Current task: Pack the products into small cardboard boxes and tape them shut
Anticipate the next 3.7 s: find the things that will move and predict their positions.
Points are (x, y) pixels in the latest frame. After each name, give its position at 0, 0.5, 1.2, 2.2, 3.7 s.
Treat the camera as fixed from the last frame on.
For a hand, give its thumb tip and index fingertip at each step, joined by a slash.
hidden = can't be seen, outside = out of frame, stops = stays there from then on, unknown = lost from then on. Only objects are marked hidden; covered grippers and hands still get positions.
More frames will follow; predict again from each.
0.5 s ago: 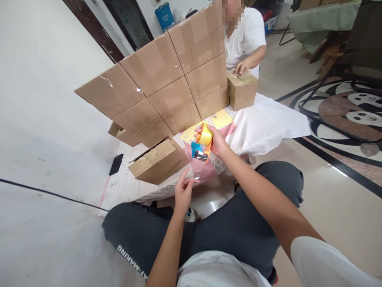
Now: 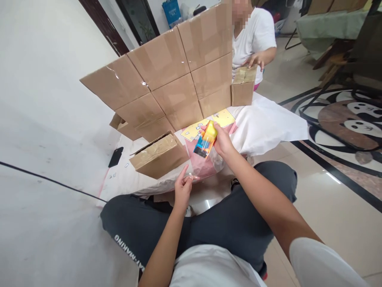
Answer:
orange and blue tape dispenser with yellow roll: (206, 140) (205, 139) (206, 142) (206, 152) hidden
strip of clear tape: (196, 167) (196, 166) (200, 171) hidden (205, 182)
left hand: (193, 176)/(186, 165) (195, 173)/(191, 169) (199, 173)/(198, 181) (202, 183)/(203, 191) (200, 180)/(201, 186)
right hand: (212, 121)/(206, 129) (209, 121)/(204, 130) (210, 127)/(202, 129) (207, 131)/(203, 141) unknown

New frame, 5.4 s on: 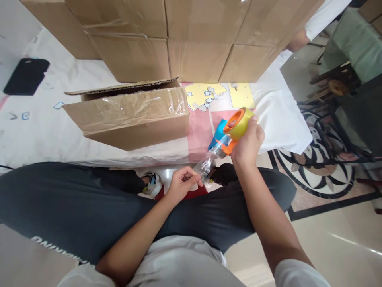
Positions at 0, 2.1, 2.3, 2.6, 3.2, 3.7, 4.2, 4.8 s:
orange and blue tape dispenser with yellow roll: (232, 132) hidden (226, 117) (229, 113) stops
small cardboard box with taped flaps: (131, 114) (131, 114) (131, 114) (131, 114) (131, 114) (145, 117) (156, 118) (151, 120)
strip of clear tape: (207, 163) (182, 147) (175, 128) (167, 127) (139, 126) (131, 100) (125, 99) (136, 106)
left hand: (201, 176)/(196, 181) (188, 157)/(179, 166) (176, 138)/(171, 151) (148, 135)/(149, 148) (91, 173)/(116, 156) (82, 121)/(59, 88) (103, 118)/(98, 106) (113, 120)/(95, 108)

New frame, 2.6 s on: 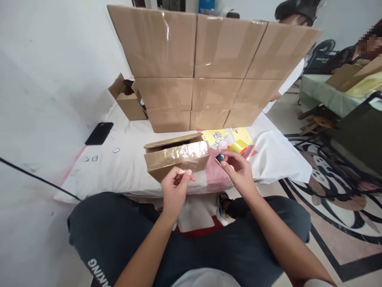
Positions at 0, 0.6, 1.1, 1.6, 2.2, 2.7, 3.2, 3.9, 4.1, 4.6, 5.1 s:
small cardboard box with taped flaps: (177, 157) (177, 157) (181, 157) (184, 156) (181, 158) (180, 155) (178, 155) (174, 159) (173, 160) (170, 160) (170, 169)
strip of clear tape: (194, 163) (183, 164) (179, 149) (166, 146) (169, 149) (194, 143) (181, 150) (176, 153) (176, 153) (172, 154) (172, 160)
small blue-edged label sticker: hidden hidden hidden hidden hidden hidden (216, 136) (216, 143) (215, 161) (216, 169) (217, 179)
left hand: (191, 169)/(189, 178) (175, 190)/(176, 183) (153, 163)/(145, 146) (154, 159)/(152, 152) (160, 160)/(151, 153) (158, 162)/(164, 162) (158, 159)/(161, 159) (156, 158)/(158, 159) (153, 157)/(154, 159) (151, 157)/(149, 146) (150, 158)/(152, 147)
right hand: (221, 161)/(220, 155) (174, 166)/(172, 169) (173, 159)/(178, 118) (159, 146)/(158, 127) (164, 147)/(160, 131) (226, 120)/(225, 119) (219, 141)/(218, 138) (216, 142)/(219, 145) (212, 163)/(217, 163) (216, 172)/(220, 172) (216, 181)/(219, 181)

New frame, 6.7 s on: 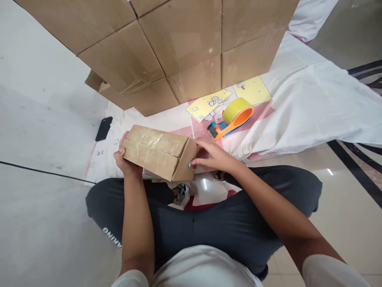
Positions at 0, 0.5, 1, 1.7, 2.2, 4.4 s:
small cardboard box with taped flaps: (160, 153) (160, 152) (159, 150) (159, 152) (159, 150) (156, 146)
strip of clear tape: (156, 143) (157, 141) (156, 138) (156, 141) (155, 139) (148, 131)
small blue-edged label sticker: (190, 165) (191, 162) (188, 158) (191, 162) (191, 160) (178, 171)
left hand: (122, 149)/(128, 135) (123, 149)/(128, 134) (123, 149)/(130, 135) (122, 150)/(129, 138) (115, 149)/(124, 141) (177, 172)/(141, 166)
right hand: (190, 165)/(187, 146) (189, 160)/(188, 146) (187, 161)/(187, 144) (192, 162)/(187, 145) (192, 158)/(189, 145) (179, 171)/(193, 163)

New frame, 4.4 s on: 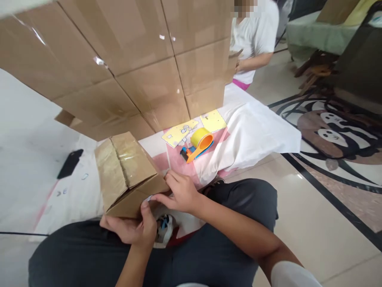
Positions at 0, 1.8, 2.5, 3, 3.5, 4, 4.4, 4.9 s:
small cardboard box with taped flaps: (127, 177) (245, 92) stops
open cardboard box with notched flaps: (72, 124) (72, 124) (50, 130) (29, 125) (78, 181) (111, 157) (107, 161) (120, 170)
product in white plastic packet: hidden (99, 133) (99, 133) (92, 130) (163, 158) (165, 151) (171, 147) (194, 118)
small blue-edged label sticker: (149, 199) (245, 100) stops
left hand: (149, 201)/(109, 201) (229, 151)/(225, 162) (54, 134)/(40, 127) (30, 129)/(32, 131) (54, 204)/(54, 209) (102, 175)/(100, 178) (89, 180)/(65, 175) (68, 190)/(64, 190)
right hand: (149, 199)/(164, 188) (253, 95)/(255, 97) (79, 154)/(66, 147) (63, 139)/(67, 140) (159, 148)/(158, 143) (165, 158)/(162, 152) (168, 153)/(169, 151) (166, 138)/(176, 133)

